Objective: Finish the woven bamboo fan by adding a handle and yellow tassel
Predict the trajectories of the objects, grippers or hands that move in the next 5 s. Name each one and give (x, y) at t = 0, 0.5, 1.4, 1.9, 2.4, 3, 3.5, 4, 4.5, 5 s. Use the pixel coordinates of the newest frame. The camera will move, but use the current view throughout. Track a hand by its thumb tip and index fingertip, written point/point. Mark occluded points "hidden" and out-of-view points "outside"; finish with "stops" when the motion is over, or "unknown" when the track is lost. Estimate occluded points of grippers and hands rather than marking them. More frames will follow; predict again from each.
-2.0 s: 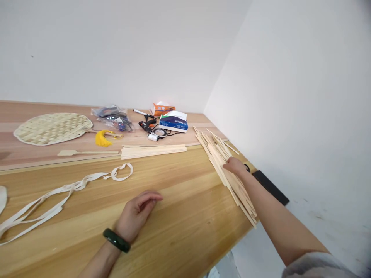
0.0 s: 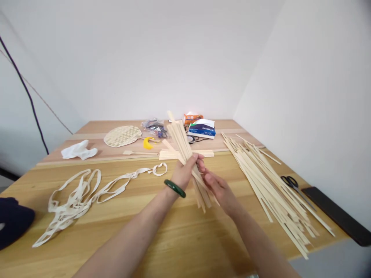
bundle of bamboo strips: (189, 161) (187, 179) (182, 189) (163, 179) (168, 190) (193, 172) (176, 168) (195, 169) (185, 156) (164, 165)
left hand: (200, 153)/(203, 159) (187, 159)/(191, 161) (185, 166)/(186, 170) (169, 155)/(167, 157) (175, 162)/(176, 163) (212, 177)/(209, 174) (188, 152)/(191, 160) (208, 173)/(205, 173) unknown
right hand: (206, 175)/(196, 171) (214, 175)/(211, 181) (201, 180)/(204, 189) unknown

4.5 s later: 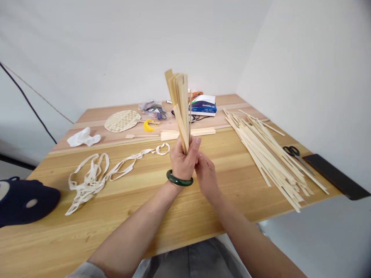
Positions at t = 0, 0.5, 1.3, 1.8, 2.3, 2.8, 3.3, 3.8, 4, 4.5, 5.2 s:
bundle of bamboo strips: (183, 127) (161, 133) (181, 126) (180, 127) (181, 124) (184, 126) stops
thick bundle of bamboo strips: hidden hidden hidden hidden hidden (263, 142) (266, 148) (270, 139) (251, 126) (229, 128) (224, 126)
right hand: (197, 154)/(192, 162) (191, 162)/(187, 151) (195, 133)/(196, 130) (193, 135)/(192, 128) (193, 131)/(192, 127) (248, 136)/(255, 134) (252, 146)/(257, 143) (262, 125)/(260, 129) (247, 117)/(246, 123) (211, 138)/(215, 125) (253, 92)/(256, 77)

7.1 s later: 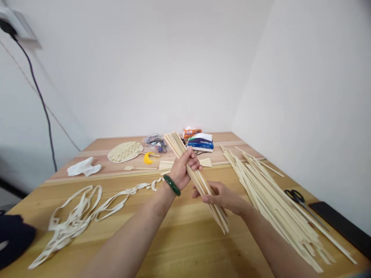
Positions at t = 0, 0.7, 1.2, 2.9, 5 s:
thick bundle of bamboo strips: (196, 178) (162, 218) (154, 217) (148, 216) (169, 203)
left hand: (196, 145)/(193, 158) (172, 206)/(177, 217) (170, 213)/(173, 219) (161, 208)/(161, 208) (160, 203)/(174, 208)
right hand: (199, 198)/(195, 191) (159, 236)/(167, 240) (157, 210)/(152, 204) outside (166, 226)/(170, 236)

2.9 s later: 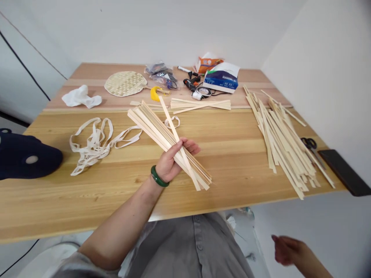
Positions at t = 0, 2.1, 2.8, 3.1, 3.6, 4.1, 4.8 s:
thick bundle of bamboo strips: (171, 147) (197, 136) (176, 154) (176, 158) (180, 160) (173, 155) (173, 153)
left hand: (184, 141)/(184, 141) (191, 133)/(202, 141) (181, 135)/(187, 139) (185, 141)/(192, 150) (184, 149)/(188, 138) (172, 151)/(180, 129) (166, 144)/(173, 126)
right hand: (271, 227)/(281, 252) (195, 155)/(196, 164) (198, 129)/(196, 125) (156, 117)/(149, 113) (179, 98)/(181, 103) (184, 147)/(188, 142) (190, 149)/(190, 162)

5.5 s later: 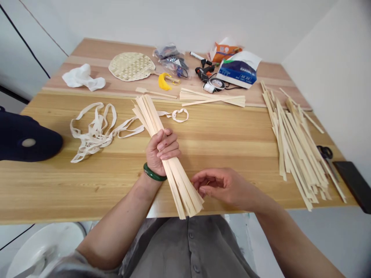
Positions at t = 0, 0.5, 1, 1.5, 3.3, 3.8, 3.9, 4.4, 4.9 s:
thick bundle of bamboo strips: (168, 154) (168, 156) (159, 148) (153, 148) (163, 154) (154, 136) (159, 127) (215, 96) (212, 93)
left hand: (163, 128)/(163, 133) (170, 132)/(167, 131) (160, 126)/(155, 127) (154, 123)/(147, 123) (172, 132)/(173, 131) (172, 128)/(173, 132) (175, 128)/(176, 126) (192, 137)/(192, 136) (193, 137)/(192, 137)
right hand: (197, 189)/(189, 185) (190, 163)/(186, 161) (232, 144)/(231, 135) (191, 156)/(204, 142) (281, 204)/(282, 183) (184, 162)/(182, 153) (191, 152)/(190, 145) (228, 110)/(227, 103) (224, 106)/(224, 96)

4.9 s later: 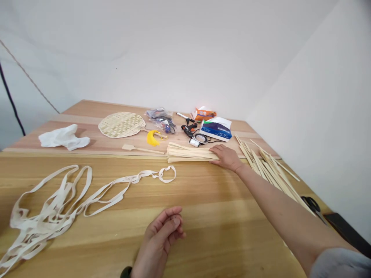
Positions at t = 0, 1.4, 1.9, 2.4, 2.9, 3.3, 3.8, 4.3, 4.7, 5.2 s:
thick bundle of bamboo strips: (198, 154) (209, 168) stops
bundle of long bamboo strips: hidden (287, 191) (299, 205) (334, 244) outside (248, 230) (225, 199) (211, 203) (204, 198) (206, 210)
left hand: (183, 217)/(181, 210) (176, 220)/(180, 211) (176, 219)/(181, 210) (240, 196)/(244, 198) (223, 178)/(232, 179) (234, 208)/(239, 215) (243, 213)/(237, 212) (227, 196)/(226, 205) (215, 186)/(215, 197) (216, 196)/(219, 207)
right hand: (210, 160)/(209, 150) (270, 181)/(275, 181) (277, 174)/(273, 175) (302, 200)/(301, 209) (280, 247)/(282, 259) (240, 184)/(239, 189) (223, 172)/(217, 175) (213, 177)/(209, 186) (226, 266)/outside outside

